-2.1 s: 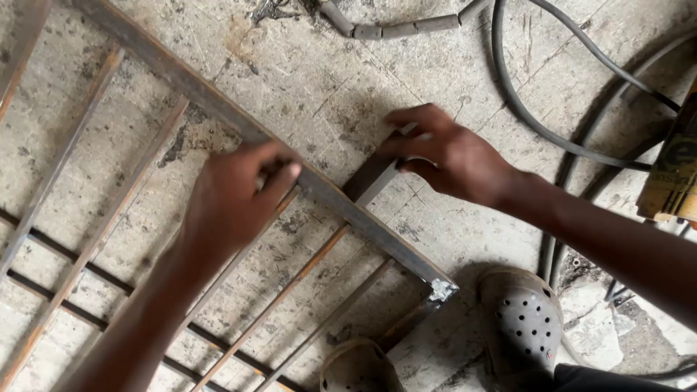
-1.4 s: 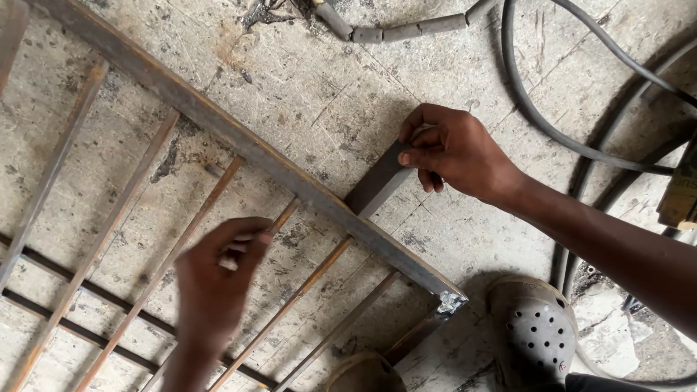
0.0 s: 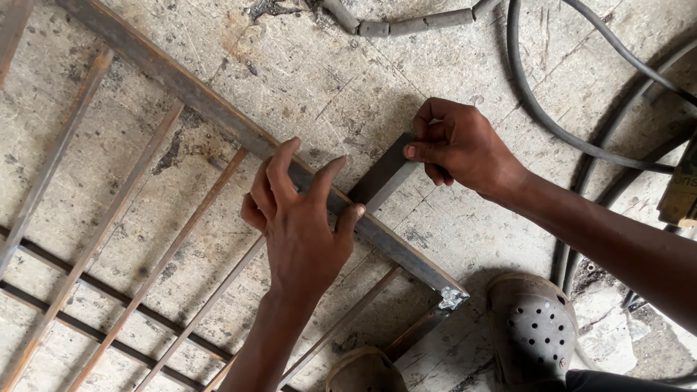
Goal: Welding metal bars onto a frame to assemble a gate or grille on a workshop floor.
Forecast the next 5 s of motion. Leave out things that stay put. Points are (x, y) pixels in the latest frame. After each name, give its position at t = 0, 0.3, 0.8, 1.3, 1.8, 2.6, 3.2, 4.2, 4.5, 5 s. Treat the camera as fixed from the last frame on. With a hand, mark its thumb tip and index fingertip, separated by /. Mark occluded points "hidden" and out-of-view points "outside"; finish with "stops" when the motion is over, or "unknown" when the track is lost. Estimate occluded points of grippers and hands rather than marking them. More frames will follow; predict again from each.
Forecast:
short dark square steel tube: (384, 174) (385, 174) (384, 175) (384, 174) (396, 164) (393, 174) (393, 177) (381, 178) (379, 179) (376, 181)
grey welding ground cable with metal hook end: (446, 19) (446, 19) (446, 19) (446, 19) (446, 19) (446, 19) (446, 19) outside hidden (237, 202)
left hand: (357, 206)/(336, 168) (357, 207)/(342, 178) (357, 210)/(347, 194) (357, 210)/(347, 194) (393, 189)/(410, 126) (407, 165)/(419, 129) (413, 177)/(421, 133) (416, 157)/(412, 133) (425, 145)/(421, 139) (438, 147)/(442, 137)
right hand: (411, 150)/(417, 144) (411, 149)/(420, 143) (410, 148)/(424, 143) (411, 149)/(427, 145) (412, 149)/(426, 139) (444, 151)/(457, 130) outside outside unknown

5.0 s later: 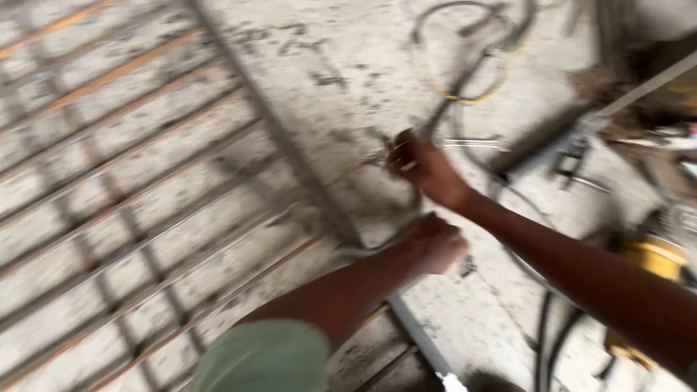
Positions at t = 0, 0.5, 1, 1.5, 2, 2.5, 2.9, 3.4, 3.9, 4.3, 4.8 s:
short dark square steel tube: (399, 275) (397, 275) (403, 262) (405, 266) stops
black welding electrode holder with rod: (550, 150) (537, 147) outside outside outside outside (567, 374) (563, 356) (581, 350) (581, 338) (575, 338)
grey welding ground cable with metal hook end: (327, 242) (272, 242) stops
left hand: (448, 257)/(451, 252) (413, 260)/(420, 248) (392, 236)/(425, 228) (393, 232)/(424, 240) (413, 223)/(425, 234) (402, 224)/(424, 243) (410, 231)/(427, 248) (410, 234)/(424, 248) (405, 229)/(426, 247) (402, 219)/(412, 229) (409, 230)/(423, 247)
right hand: (392, 166)/(392, 148) (535, 122)/(552, 124) outside outside outside outside/(556, 388) (554, 386)/(529, 333) (553, 367)/(532, 337) (571, 356)/(537, 325) (579, 345)/(546, 314) (562, 343)/(526, 313)

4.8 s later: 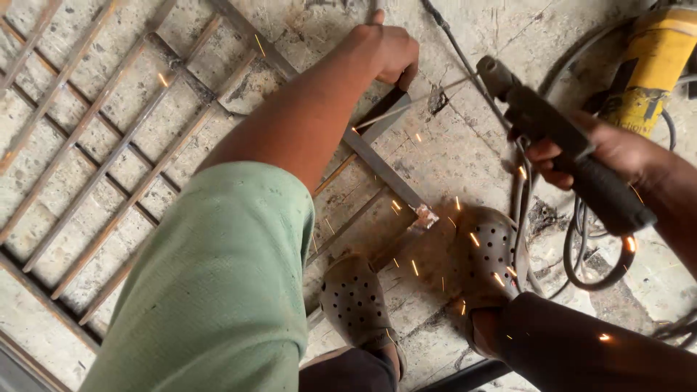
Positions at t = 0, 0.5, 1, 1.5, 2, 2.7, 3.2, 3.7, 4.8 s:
short dark square steel tube: (384, 115) (388, 108) (388, 104) (391, 101) (386, 107) (391, 105) (394, 102) (388, 106) (394, 101)
black welding electrode holder with rod: (561, 147) (540, 180) (523, 187) (517, 192) (533, 220) (528, 218) (525, 207) (535, 222) (524, 213)
left hand: (382, 73)/(400, 90) (388, 71)/(399, 84) (391, 68)/(405, 87) (401, 55)/(407, 65) (388, 71)/(405, 85) (397, 72)/(405, 72) (415, 81)/(419, 61) (404, 70)/(407, 72) (407, 70)/(408, 72)
right hand: (544, 155)/(515, 137) (530, 190)/(525, 160) (513, 206)/(508, 175) (529, 209)/(512, 180) (516, 239)/(518, 196) (512, 236)/(511, 202) (509, 236)/(512, 192) (522, 247)/(524, 207) (513, 230)/(521, 190)

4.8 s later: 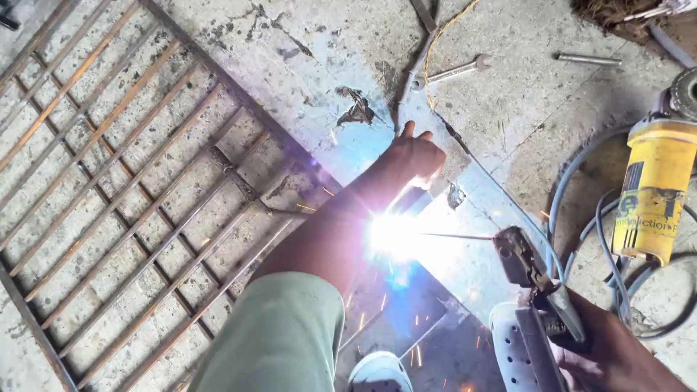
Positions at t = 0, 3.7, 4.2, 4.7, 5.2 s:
black welding electrode holder with rod: (552, 316) (583, 315) (616, 331) (603, 332) (564, 323)
right hand: (543, 335)/(545, 289) (563, 341)/(570, 295) (607, 372)/(606, 310) (593, 369)/(593, 319) (557, 353)/(548, 303)

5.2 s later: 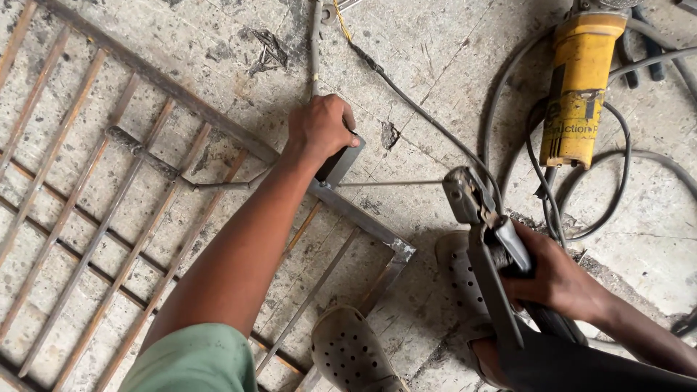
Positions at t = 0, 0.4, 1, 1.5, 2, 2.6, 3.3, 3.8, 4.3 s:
black welding electrode holder with rod: (504, 253) (499, 246) (498, 245) (495, 244) (506, 247) (493, 246) (493, 236) (482, 195) (468, 200)
left hand: (357, 140)/(348, 129) (356, 134)/(350, 129) (357, 134)/(351, 130) (359, 136)/(354, 133) (357, 143)/(350, 133) (358, 142)/(354, 133) (340, 130)/(349, 134) (308, 77)/(313, 77) (448, 245)/(455, 254)
right hand: (498, 283)/(491, 236) (485, 274)/(477, 237) (492, 272)/(485, 235) (492, 269)/(482, 237) (495, 277)/(481, 241) (493, 274)/(481, 237) (484, 269)/(482, 231) (472, 213)/(463, 178) (454, 223)/(451, 176)

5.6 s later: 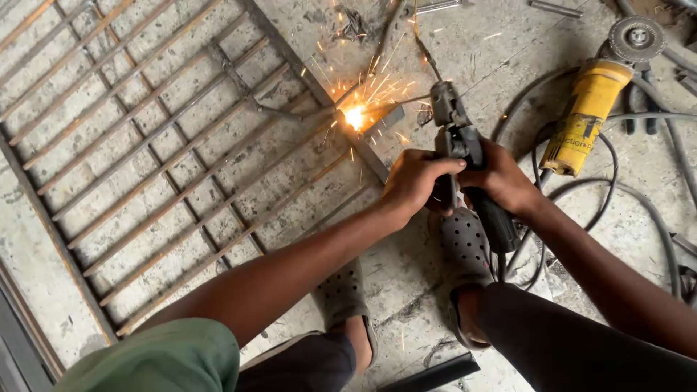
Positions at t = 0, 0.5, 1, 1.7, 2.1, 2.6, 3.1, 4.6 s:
black welding electrode holder with rod: (468, 163) (470, 164) (469, 169) (572, 84) outside (464, 158) (457, 175) (460, 170)
left hand: (460, 160)/(458, 177) (463, 161)/(460, 178) (461, 164)/(462, 177) (558, 108)/(547, 109) outside (456, 146)/(447, 170) (446, 164)/(445, 187) (444, 164)/(447, 174)
right hand: (461, 182)/(459, 150) (459, 183)/(459, 152) (459, 186)/(458, 163) (558, 113)/(567, 77) outside (458, 164)/(458, 141) (450, 183)/(448, 164) (452, 182)/(451, 168)

